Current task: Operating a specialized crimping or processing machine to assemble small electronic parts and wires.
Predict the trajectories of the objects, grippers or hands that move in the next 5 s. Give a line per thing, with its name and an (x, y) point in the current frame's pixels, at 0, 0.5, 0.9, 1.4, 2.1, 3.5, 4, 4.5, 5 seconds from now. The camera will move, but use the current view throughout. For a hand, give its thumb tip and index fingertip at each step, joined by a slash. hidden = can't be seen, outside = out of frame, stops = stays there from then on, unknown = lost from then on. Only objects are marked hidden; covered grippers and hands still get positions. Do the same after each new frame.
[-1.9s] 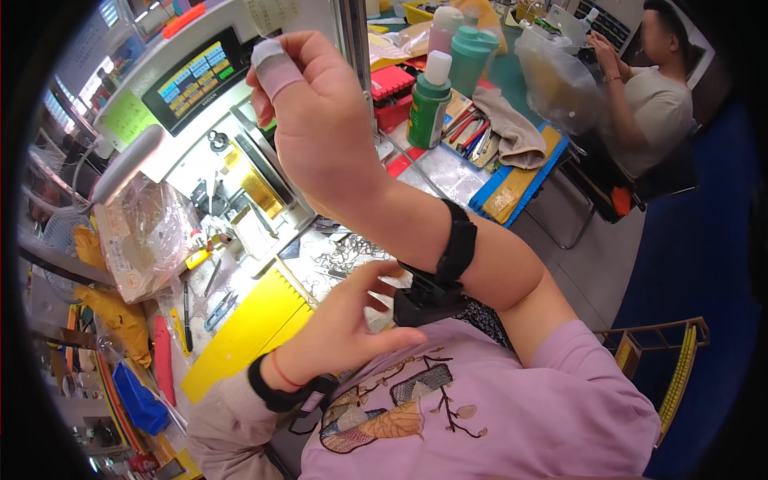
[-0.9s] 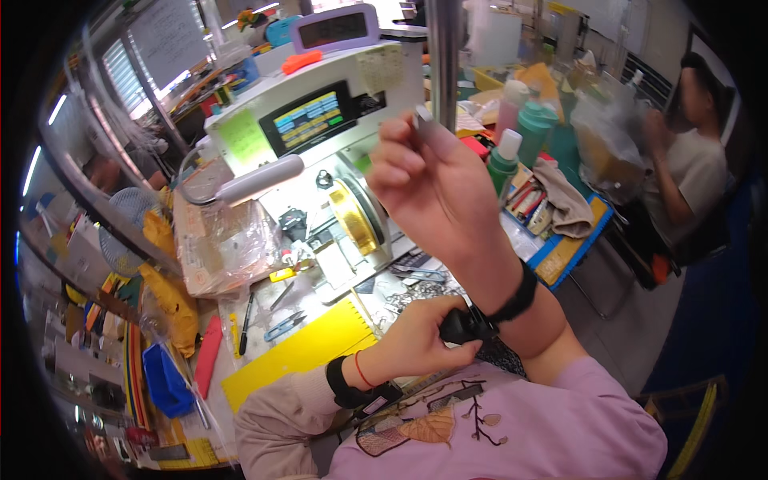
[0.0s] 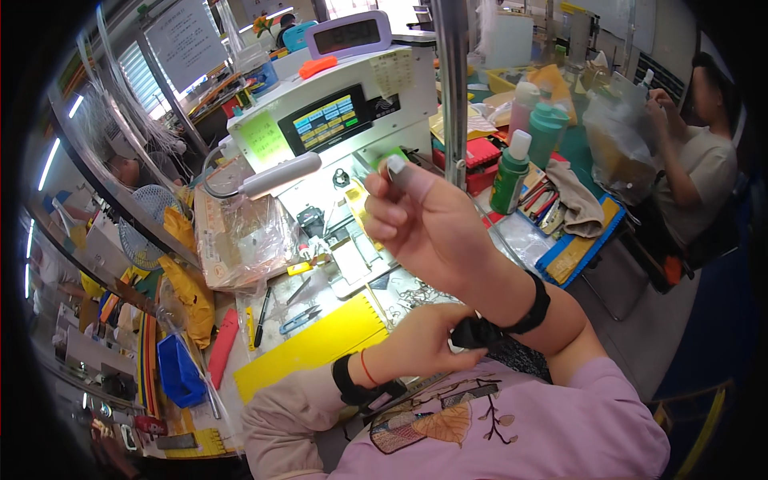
left hand: (481, 354)/(476, 327) (324, 244)/(318, 243) (273, 259)/(278, 247) (298, 288)/(292, 267) (315, 291)/(297, 268) (455, 350)/(441, 276) (482, 276)/(479, 267) (516, 318)/(501, 288) (363, 260)/(352, 236)
right hand: (403, 153)/(390, 169) (340, 280)/(341, 282) (328, 242)/(329, 244) (329, 243)/(334, 244) (332, 235)/(331, 241) (412, 91)/(392, 93) (421, 176)/(417, 159) (470, 138)/(456, 140) (427, 245)/(423, 251)

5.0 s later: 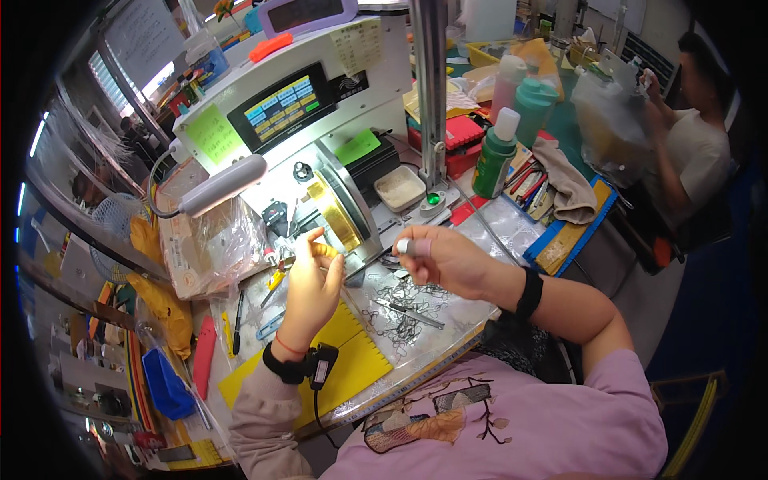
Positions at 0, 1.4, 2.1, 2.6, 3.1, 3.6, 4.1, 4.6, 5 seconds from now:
thin wooden stick: hidden hidden hidden hidden (357, 292) (348, 292) (351, 307) stops
left hand: (334, 260)/(321, 234) (275, 263)/(275, 268) (285, 211)/(299, 198) (262, 223)/(269, 224) (255, 219)/(261, 223) (254, 215)/(260, 220) (264, 226)/(270, 232) (266, 244)/(271, 250) (287, 274)/(286, 275)
right hand: (404, 244)/(399, 251) (300, 249)/(287, 233) (312, 263)/(311, 264) (342, 294)/(332, 289) (362, 299)/(361, 293) (350, 311)/(337, 293) (467, 221)/(447, 194) (461, 221)/(438, 194) (465, 221)/(444, 178)

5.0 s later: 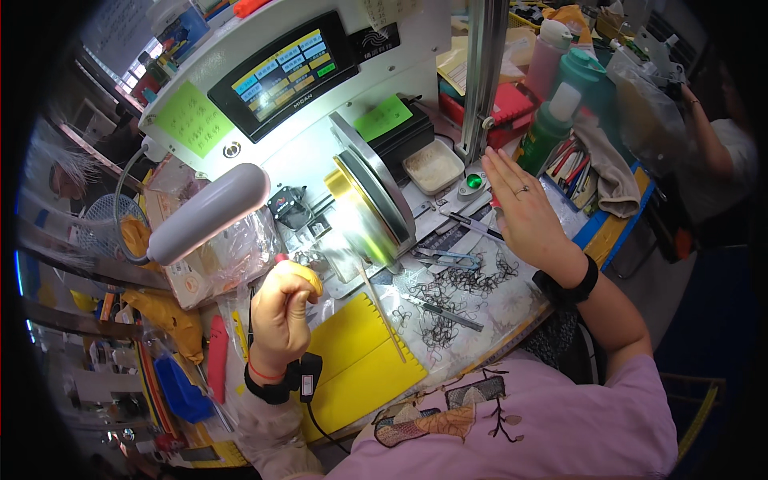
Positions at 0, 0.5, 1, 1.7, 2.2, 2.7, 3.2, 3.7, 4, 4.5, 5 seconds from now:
left hand: (306, 287)/(305, 290) (312, 295)/(312, 297) (312, 295)/(313, 296) (272, 271)/(262, 266) (274, 263)/(270, 252) (294, 262)/(289, 259) (298, 263)/(295, 258) (300, 257)/(298, 255) (307, 259)/(298, 254) (256, 445)/(235, 441) outside
right hand: (508, 210)/(488, 160) (497, 236)/(478, 188) (479, 158)/(427, 132) (495, 161)/(435, 128) (490, 166)/(434, 128) (467, 226)/(444, 187) (471, 263)/(463, 242) (460, 267)/(451, 247) (472, 265)/(461, 249) (437, 403)/(427, 398) outside

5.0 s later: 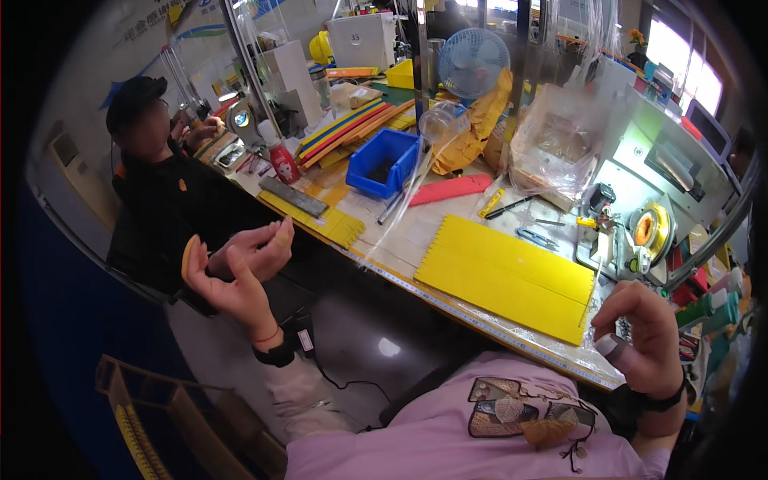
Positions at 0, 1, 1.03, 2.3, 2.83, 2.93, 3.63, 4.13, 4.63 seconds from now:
left hand: (229, 247)/(205, 237) (373, 268)/(371, 261) (411, 279)/(411, 271) (595, 323)/(596, 313) (593, 323)/(595, 315) (591, 324)/(595, 315) (594, 334)/(594, 323) (589, 332)/(591, 327) (581, 333)/(582, 328)
right hand: (599, 345)/(601, 323) (542, 336)/(545, 310) (543, 330)/(549, 304) (603, 329)/(606, 318) (606, 330)/(608, 318) (610, 331)/(611, 319) (607, 331)/(614, 321) (604, 329)/(613, 326) (596, 322)/(608, 324)

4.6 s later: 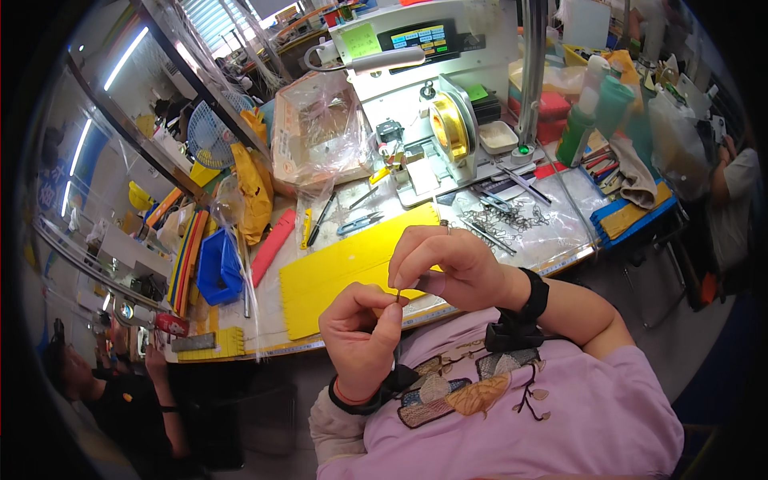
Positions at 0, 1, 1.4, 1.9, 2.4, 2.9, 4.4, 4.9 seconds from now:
small dark wire piece: (398, 295) (383, 297) (392, 291) (388, 298) (384, 294) (385, 299) (401, 276) (372, 289)
left hand: (395, 308)/(390, 306) (380, 316)/(373, 315) (387, 310)/(382, 311) (385, 317)/(378, 313) (383, 310)/(375, 308) (384, 316)/(376, 313) (399, 294)/(396, 295) (360, 307)/(364, 298)
right hand: (409, 283)/(405, 286) (389, 295)/(381, 283) (401, 281)/(388, 253) (398, 291)/(385, 257) (392, 288)/(377, 256) (393, 292)/(377, 261) (407, 269)/(398, 235) (385, 286)/(370, 251)

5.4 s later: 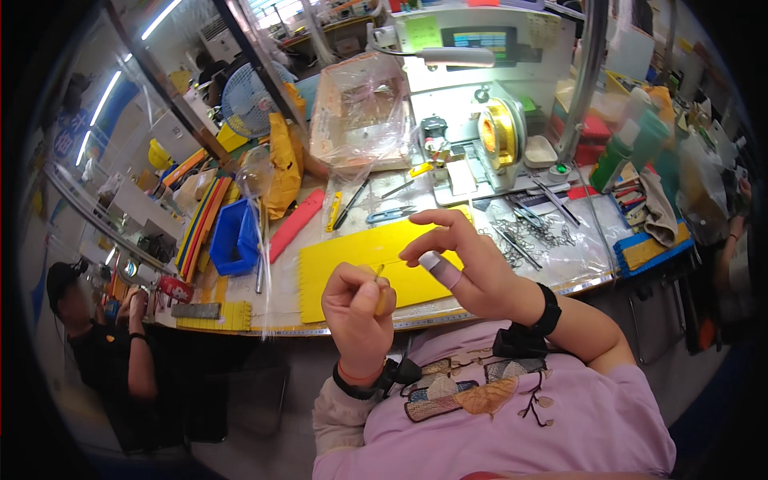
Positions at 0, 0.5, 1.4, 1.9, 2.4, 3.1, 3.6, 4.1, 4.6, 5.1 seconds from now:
small dark wire piece: (379, 272) hidden hidden (159, 328) hidden hidden (452, 285) hidden hidden hidden
left hand: (372, 282)/(369, 287) (208, 352)/(210, 352) (164, 336)/(167, 332) (161, 334)/(164, 330) (161, 336)/(164, 332) (230, 280)/(236, 282) (437, 285)/(437, 285) (151, 336)/(117, 335) (125, 340)/(99, 342) (263, 347)/(258, 349)
right hand: (425, 265)/(417, 219) (430, 267)/(417, 227) (400, 287)/(382, 251) (395, 291)/(376, 256) (391, 294)/(372, 260) (395, 299)/(372, 272) (464, 281)/(466, 273) (532, 251)/(536, 244) (491, 278)/(487, 274) (503, 235)/(496, 230)

